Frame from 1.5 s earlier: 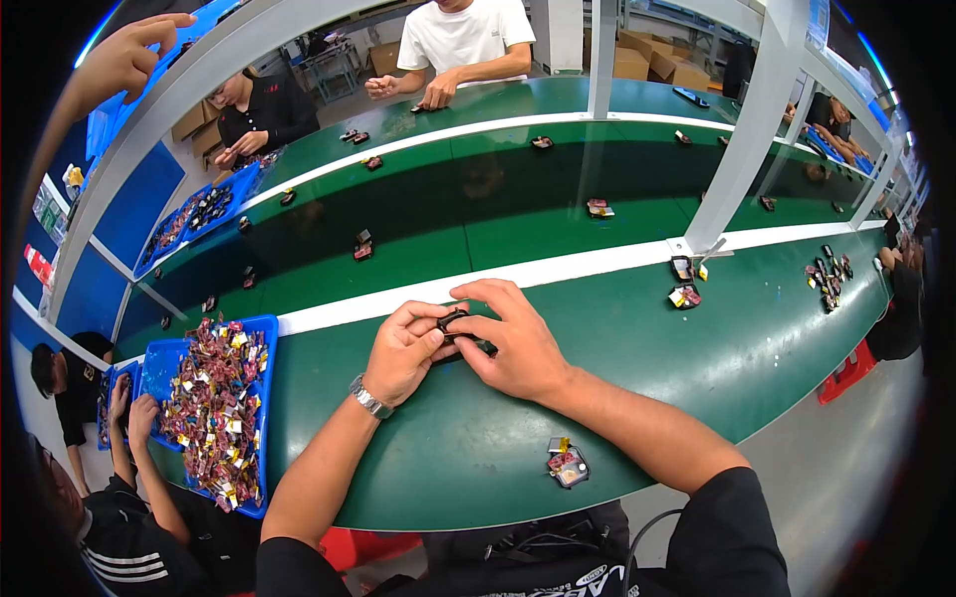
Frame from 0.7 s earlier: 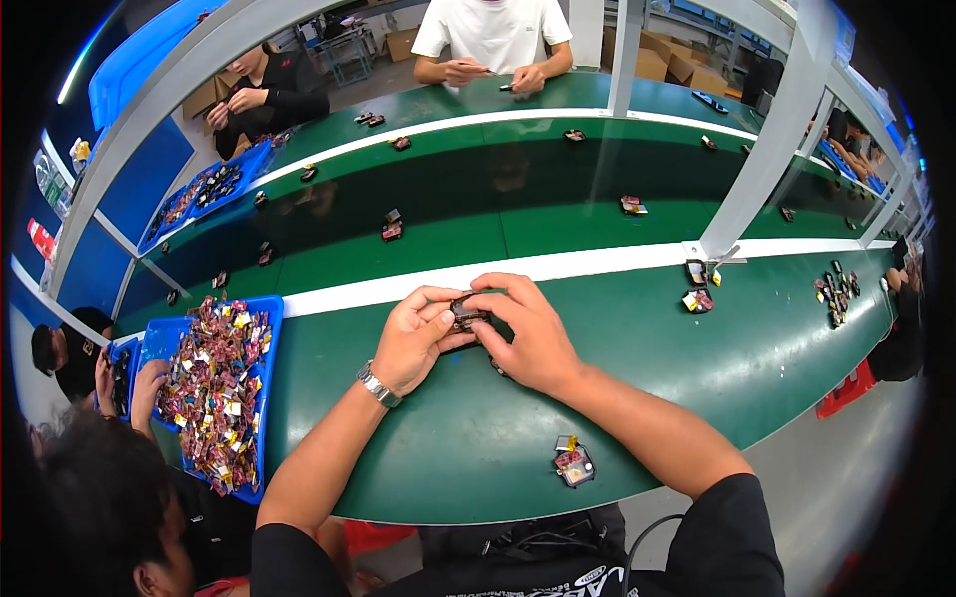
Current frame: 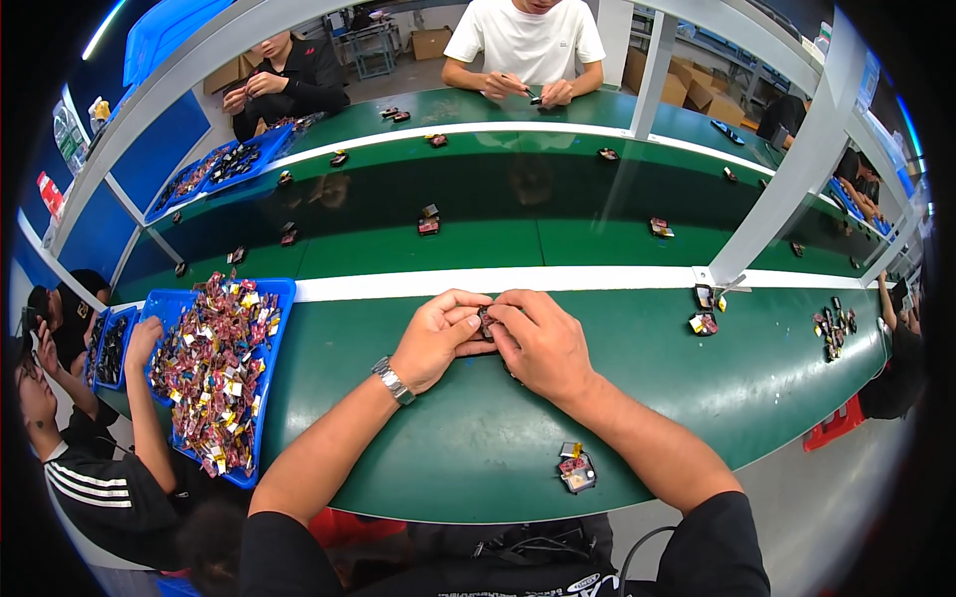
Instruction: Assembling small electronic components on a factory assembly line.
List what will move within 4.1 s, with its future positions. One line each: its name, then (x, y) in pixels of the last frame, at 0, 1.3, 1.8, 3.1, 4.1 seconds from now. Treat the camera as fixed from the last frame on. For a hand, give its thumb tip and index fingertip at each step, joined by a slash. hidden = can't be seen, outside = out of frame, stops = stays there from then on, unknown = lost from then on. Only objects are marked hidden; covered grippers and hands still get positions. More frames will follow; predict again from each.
small black module with red circuit board: (487, 322) (485, 326) (486, 323) (584, 235) (584, 235)
small black module with red circuit board: (429, 222) (429, 222) (429, 222) (493, 217) (500, 334)
right hand: (502, 326)/(500, 317) (499, 327)/(496, 316) (502, 329)/(500, 325) (495, 225)/(521, 208) (488, 340)/(485, 322)

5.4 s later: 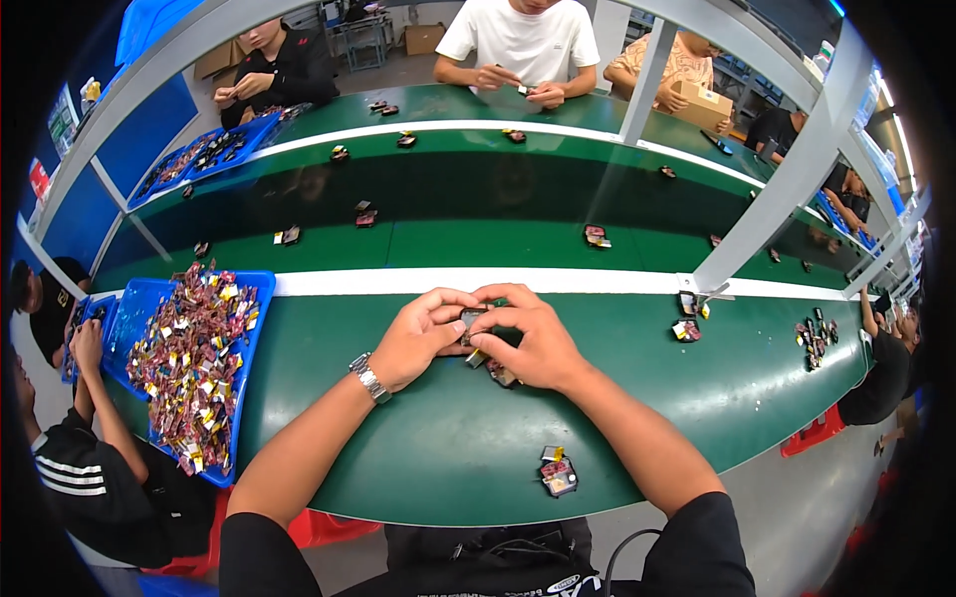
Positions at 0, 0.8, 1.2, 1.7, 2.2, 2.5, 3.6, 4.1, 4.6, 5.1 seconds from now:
small black module with red circuit board: (475, 327) (470, 322) (475, 320) (466, 323) (471, 324) (470, 319) (460, 335) (506, 242) (533, 241) (533, 241)
small black module with red circuit board: (366, 216) (366, 216) (366, 216) (366, 216) (366, 216) (366, 216) (366, 216) (366, 216) (449, 208) (434, 332)
left hand: (464, 325)/(475, 300) (457, 322)/(464, 299) (455, 320)/(462, 302) (455, 320)/(458, 305) (455, 325)/(456, 311) (454, 319)/(456, 304) (460, 316)/(464, 303) (438, 293)/(441, 275) (430, 281)/(437, 273) (441, 276)/(461, 279)
right hand: (479, 341)/(477, 331) (479, 331)/(476, 323) (476, 331)/(470, 321) (473, 335)/(466, 322) (474, 337)/(466, 326) (470, 335)/(462, 322) (476, 318)/(474, 302) (518, 228)/(524, 224) (457, 216)/(492, 198) (468, 323)/(456, 275)

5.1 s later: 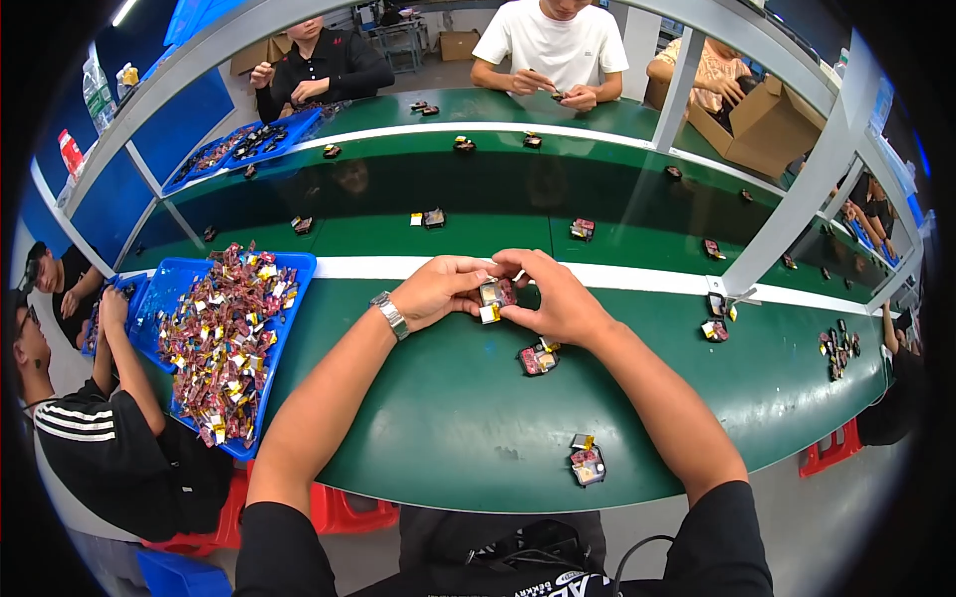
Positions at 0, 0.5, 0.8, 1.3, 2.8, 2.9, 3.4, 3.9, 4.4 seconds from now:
small black module with red circuit board: (496, 296) (493, 279) (493, 280) (506, 283) (514, 281) stops
left hand: (485, 267)/(504, 272) (486, 286)/(503, 262) (487, 296)/(501, 272) (489, 304)/(504, 280) (488, 298)/(497, 278) stops
right hand: (509, 314)/(501, 266) (510, 301)/(505, 281) (507, 314)/(505, 303) (506, 310)/(505, 306) (503, 308)/(499, 297) stops

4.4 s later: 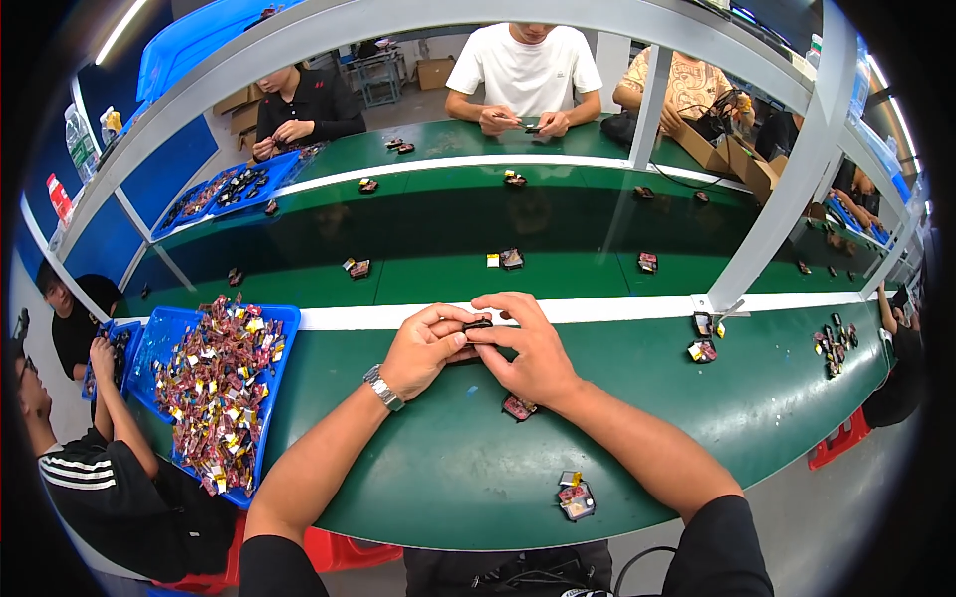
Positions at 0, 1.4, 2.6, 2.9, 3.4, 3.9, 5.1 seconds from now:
small black module with red circuit board: (476, 331) (479, 331) (471, 335) (473, 336) (470, 344) (533, 264) (550, 271)
small black module with red circuit board: (509, 258) (509, 258) (509, 258) (509, 258) (509, 258) hidden (483, 350)
right hand: (483, 349)/(473, 338) (486, 347)/(481, 338) (486, 335)/(482, 324) (484, 337)/(482, 328) (478, 327)/(479, 316) (554, 250)/(563, 238) (513, 352)/(497, 291)

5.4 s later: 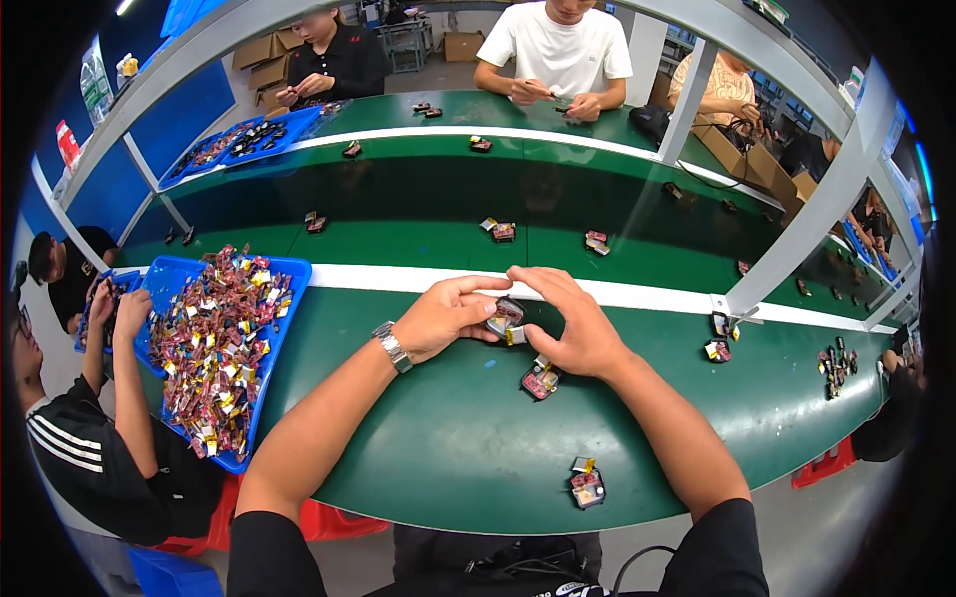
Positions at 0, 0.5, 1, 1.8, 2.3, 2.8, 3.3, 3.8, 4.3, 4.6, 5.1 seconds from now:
small black module with red circuit board: (506, 319) (519, 311) (520, 310) (533, 308) (542, 303) (549, 302) (533, 304) (526, 304) (530, 310) (527, 263) (558, 241)
small black module with red circuit board: (502, 231) (502, 231) (502, 231) (502, 231) (502, 231) (502, 231) (502, 231) (502, 231) (502, 231) (502, 231) (615, 242)
left hand: (496, 303)/(512, 291) (497, 311)/(511, 294) (499, 319)/(511, 296) (497, 311)/(506, 293) (498, 308)/(502, 294) (496, 309)/(505, 292) (500, 304)/(508, 287) (498, 308)/(507, 291) (497, 298)/(503, 286) (489, 287)/(486, 262) (499, 298)/(507, 289)
right hand: (528, 332)/(514, 272) (516, 327)/(515, 318) (516, 321)/(513, 317) (511, 323)/(506, 312) (511, 322)/(504, 309) (513, 322)/(508, 309) (522, 307)/(519, 298) (517, 315)/(518, 305) (514, 309)/(514, 298) (515, 256)/(520, 249) (608, 250)/(635, 230)

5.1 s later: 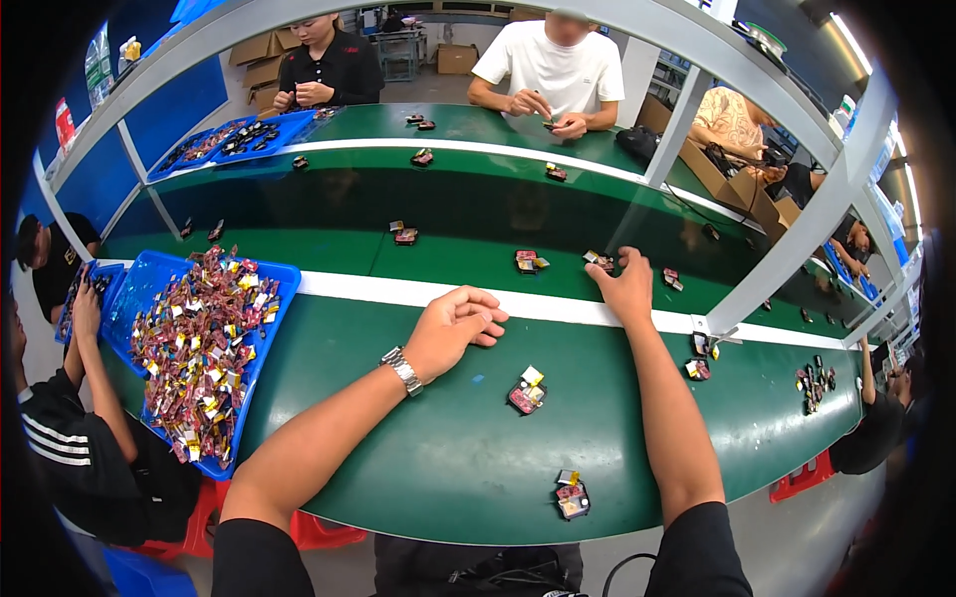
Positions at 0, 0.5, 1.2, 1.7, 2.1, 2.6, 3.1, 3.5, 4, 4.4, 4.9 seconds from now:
small black module with red circuit board: (603, 264) (588, 257) (534, 306) (530, 302) (538, 313) (551, 304) (566, 297) (583, 295) (554, 300) (541, 301) (535, 303)
left hand: (487, 315)/(496, 306) (460, 286)/(473, 287) (467, 301)/(482, 289) (472, 309)/(484, 290) (477, 316)/(489, 298) (471, 310)/(484, 295) (472, 308)/(483, 291) stops
right hand: (594, 271)/(622, 251) (565, 268)/(590, 231) (494, 320)/(488, 299) (490, 323)/(489, 316) (493, 329)/(488, 323) (489, 323)/(487, 316) (487, 319)/(483, 309) (491, 318)/(484, 306) stops

